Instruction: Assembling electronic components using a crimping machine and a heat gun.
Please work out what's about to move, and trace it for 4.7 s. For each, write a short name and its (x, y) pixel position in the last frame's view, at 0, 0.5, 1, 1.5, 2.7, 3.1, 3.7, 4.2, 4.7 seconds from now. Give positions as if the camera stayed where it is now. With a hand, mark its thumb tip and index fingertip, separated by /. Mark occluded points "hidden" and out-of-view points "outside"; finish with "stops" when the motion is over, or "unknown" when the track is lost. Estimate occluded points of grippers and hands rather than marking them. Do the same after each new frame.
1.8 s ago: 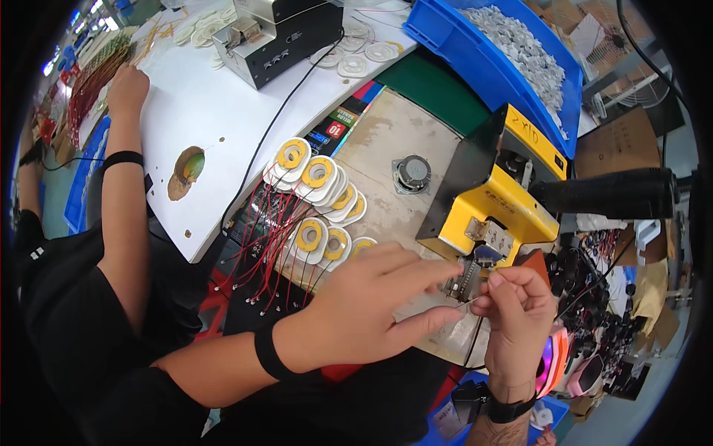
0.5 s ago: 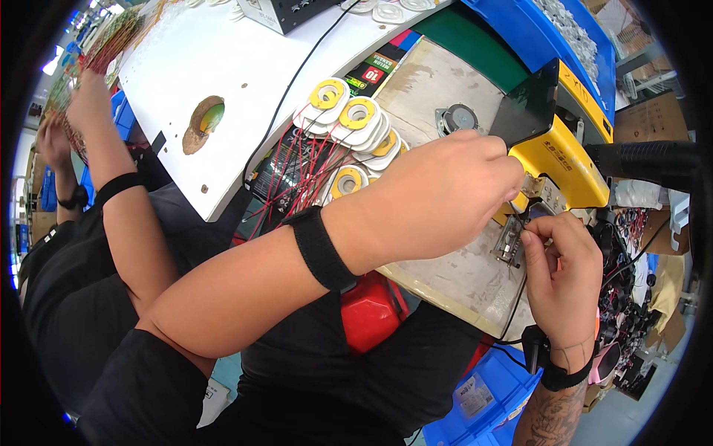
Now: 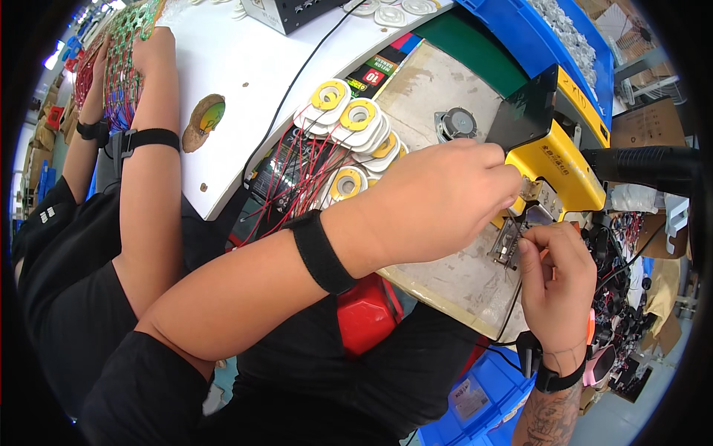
thin L-shaped hex key: (514, 222) (512, 221) (512, 223) (502, 230) (507, 234) (494, 215) (475, 188) (466, 197) (529, 211)
left hand: (502, 202)/(501, 196) (499, 199)/(497, 190) (499, 199)/(499, 191) (481, 220)/(483, 214) (485, 232)/(483, 223) (457, 208)/(463, 199) (450, 171)/(447, 162) (441, 183)/(435, 177) (518, 177)/(519, 166)
right hand: (527, 245)/(530, 240) (525, 239)/(528, 238) (523, 241)/(528, 238) (523, 242)/(528, 240) (533, 246)/(532, 237) (519, 237)/(517, 226) (498, 231)/(500, 222) (501, 226)/(498, 218) (534, 241)/(538, 236)

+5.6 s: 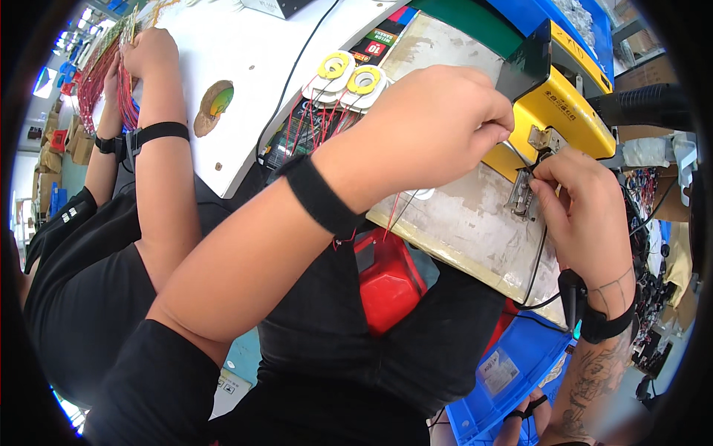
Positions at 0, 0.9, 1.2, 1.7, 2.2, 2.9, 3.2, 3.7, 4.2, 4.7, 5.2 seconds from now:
thin L-shaped hex key: (517, 155) (509, 149) (488, 163) (517, 159) (508, 153) (450, 294) (423, 339) (397, 321) (414, 307) (429, 307) (506, 264)
metal feeder rail: (521, 194) (521, 194) (521, 194) (521, 194) (521, 194) (521, 194) (521, 194) (521, 194) (533, 196) (535, 188) (543, 187)
left hand: (499, 133)/(495, 125) (489, 137)/(495, 129) (463, 162)/(470, 153) (493, 143)/(495, 134) (471, 140)/(470, 134) (432, 215)/(425, 217) (394, 327)/(394, 325) (370, 318)/(369, 313) (385, 301)/(383, 297) (404, 301)/(404, 299) (478, 256)/(479, 252)
right hand: (545, 185)/(548, 182) (529, 188)/(533, 185) (526, 189)/(526, 183) (538, 190)/(541, 186) (562, 202)/(566, 187) (517, 224)/(542, 215) (511, 225)/(526, 226) (514, 217)/(525, 215) (510, 217)/(517, 212) (513, 204)/(520, 203) (529, 203)/(575, 180)

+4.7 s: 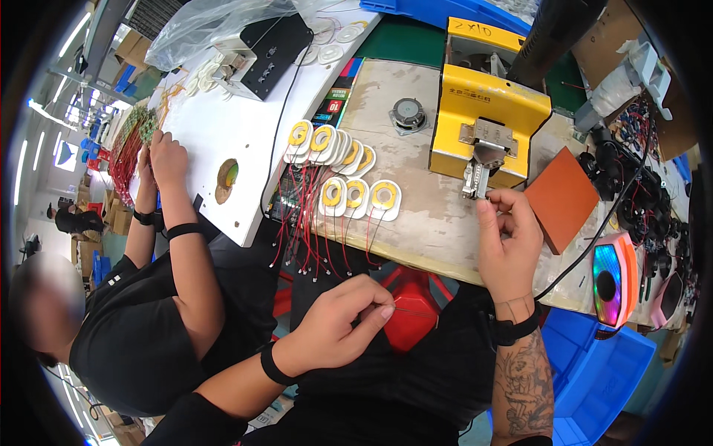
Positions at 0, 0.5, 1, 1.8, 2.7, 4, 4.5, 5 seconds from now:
thin L-shaped hex key: (413, 313) (475, 260) (492, 261) (495, 258) (501, 259) hidden hidden (501, 275)
metal feeder rail: (476, 181) (473, 177) (472, 172) (471, 169) (472, 166) hidden hidden (483, 166)
left hand: (388, 310)/(389, 308) (445, 258)/(445, 254) (464, 257)/(461, 252) (469, 256)/(463, 253) (474, 256)/(466, 255) (471, 252)/(470, 242) (444, 264)/(445, 251) (477, 273)/(474, 256)
right hand: (478, 203)/(488, 200) (492, 197)/(531, 157) (493, 192)/(523, 157) (495, 193)/(523, 161) (498, 187)/(524, 161) (496, 167)/(523, 145) (518, 210)/(534, 169) (539, 258)/(531, 237)

